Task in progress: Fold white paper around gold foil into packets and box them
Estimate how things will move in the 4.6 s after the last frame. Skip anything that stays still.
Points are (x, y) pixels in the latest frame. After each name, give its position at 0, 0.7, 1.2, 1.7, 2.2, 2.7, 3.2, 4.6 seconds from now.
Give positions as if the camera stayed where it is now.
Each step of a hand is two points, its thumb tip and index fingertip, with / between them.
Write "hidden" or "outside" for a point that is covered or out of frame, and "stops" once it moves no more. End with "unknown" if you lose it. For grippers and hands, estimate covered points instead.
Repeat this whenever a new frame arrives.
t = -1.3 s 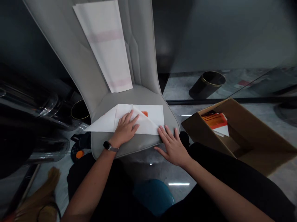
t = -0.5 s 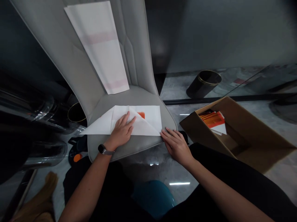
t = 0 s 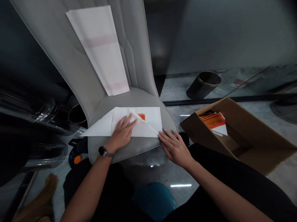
white paper sheet with orange-bordered gold foil: (130, 122) (129, 122) (130, 123) (128, 124) (129, 124) (130, 124) (130, 124) (122, 126)
left hand: (131, 129)/(137, 120) (135, 129)/(137, 120) (135, 130)/(137, 121) (130, 129)/(136, 123) (130, 128)/(135, 123) (131, 129)/(136, 123) (131, 129)/(137, 123) (129, 131)/(134, 128)
right hand: (163, 144)/(157, 135) (161, 149)/(161, 132) (158, 152)/(163, 133) (148, 151)/(146, 133) (150, 152)/(147, 135) (157, 157)/(157, 138) (152, 158)/(154, 136) (123, 122)/(126, 111)

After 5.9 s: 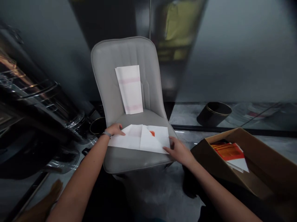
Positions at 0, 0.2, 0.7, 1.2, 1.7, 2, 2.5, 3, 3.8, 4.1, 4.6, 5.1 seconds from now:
white paper sheet with orange-bordered gold foil: (141, 138) (140, 138) (142, 131) (140, 149) (140, 149) (138, 147) (137, 146) (139, 145) (149, 146) (145, 143) stops
left hand: (124, 134)/(122, 130) (124, 137)/(123, 133) (122, 128)/(113, 130) (110, 145)/(116, 136) (156, 173)/(147, 163) (148, 155)/(145, 160) (148, 146)/(146, 138) (148, 144)/(150, 140) (161, 164)/(164, 154) (159, 151)/(158, 157) (151, 145)/(150, 150) (167, 157)/(168, 145)
right hand: (165, 145)/(167, 137) (162, 145)/(167, 137) (161, 142)/(160, 134) (170, 149)/(161, 151) (164, 144)/(163, 144) (159, 140)/(160, 141) (160, 135)/(160, 136) (166, 150)/(165, 140) (182, 145)/(177, 143) (178, 142)/(176, 143) (177, 138)/(176, 137) (177, 137)/(178, 137)

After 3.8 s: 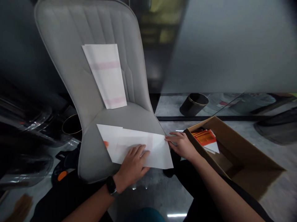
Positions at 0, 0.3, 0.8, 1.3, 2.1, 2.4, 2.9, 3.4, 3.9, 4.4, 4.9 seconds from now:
white paper sheet with orange-bordered gold foil: (135, 147) (129, 144) (128, 144) (128, 144) (128, 144) (129, 144) stops
left hand: (148, 166)/(151, 154) (146, 152)/(144, 160) (137, 146)/(136, 152) (154, 157)/(155, 143) unknown
right hand: (169, 141)/(164, 140) (165, 140)/(162, 140) (163, 135)/(163, 134) (163, 134)/(164, 133) (152, 153)/(150, 138) (152, 152)/(151, 137) (152, 153)/(152, 137) (153, 154)/(155, 136) (148, 162)/(145, 144) (146, 162)/(144, 144) (145, 157)/(142, 150)

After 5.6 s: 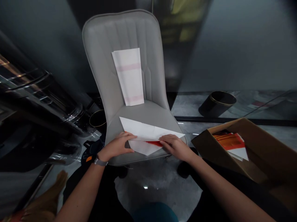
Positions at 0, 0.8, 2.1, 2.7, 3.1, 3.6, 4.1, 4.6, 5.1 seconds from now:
white paper sheet with orange-bordered gold foil: (148, 137) (144, 142) (151, 144) (151, 144) (152, 144) (150, 146) (140, 141) (135, 144) (134, 146)
left hand: (134, 149)/(138, 139) (129, 122)/(130, 123) (149, 136)/(152, 123) (150, 137)/(152, 123) (150, 137)/(152, 123) (149, 139)/(151, 124) (156, 169)/(159, 154) (142, 155)/(142, 157) (134, 135)/(137, 141)
right hand: (161, 143)/(156, 142) (169, 137)/(166, 134) (175, 186)/(177, 171) (182, 187)/(174, 185) (180, 193)/(174, 192) (178, 190)/(169, 188) (167, 166)/(163, 165) (152, 152)/(153, 154) (138, 143)/(142, 146)

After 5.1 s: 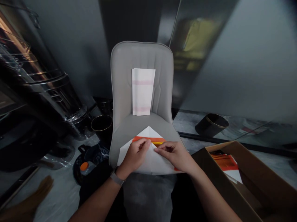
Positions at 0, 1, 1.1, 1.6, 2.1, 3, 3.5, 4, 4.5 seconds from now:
white paper sheet with orange-bordered gold foil: (149, 153) (148, 145) (148, 144) (148, 141) (150, 132) (152, 144) (154, 148) (152, 146) (146, 144)
left hand: (151, 142)/(152, 149) (149, 130)/(148, 134) (149, 130)/(148, 134) (145, 137)/(141, 141) (140, 139)/(139, 134) (137, 130)/(143, 137) unknown
right hand: (154, 150)/(155, 154) (147, 133)/(148, 136) (147, 133)/(148, 135) (152, 128)/(153, 130) (162, 134)/(161, 133) (168, 149)/(167, 150) (171, 153)/(172, 153) (163, 142)/(164, 143) (156, 136)/(151, 131)

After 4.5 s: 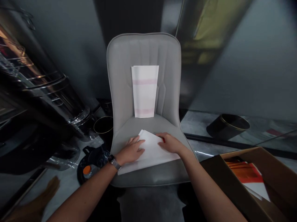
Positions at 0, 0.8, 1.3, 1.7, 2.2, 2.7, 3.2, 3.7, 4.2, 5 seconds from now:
left hand: (143, 149)/(144, 141) (138, 145)/(142, 138) (140, 142)/(142, 135) (147, 144)/(144, 134) (145, 143)/(144, 132) (145, 143)/(146, 133) (145, 143)/(146, 132) (145, 143)/(145, 133) (147, 148)/(144, 137) (147, 149)/(145, 137)
right hand: (160, 143)/(155, 136) (151, 145)/(148, 137) (151, 144)/(148, 136) (149, 144)/(146, 135) (148, 144)/(145, 135) (148, 144)/(145, 135) (148, 144)/(145, 135) (151, 144)/(149, 134) (151, 145)/(147, 137) (149, 147)/(145, 138)

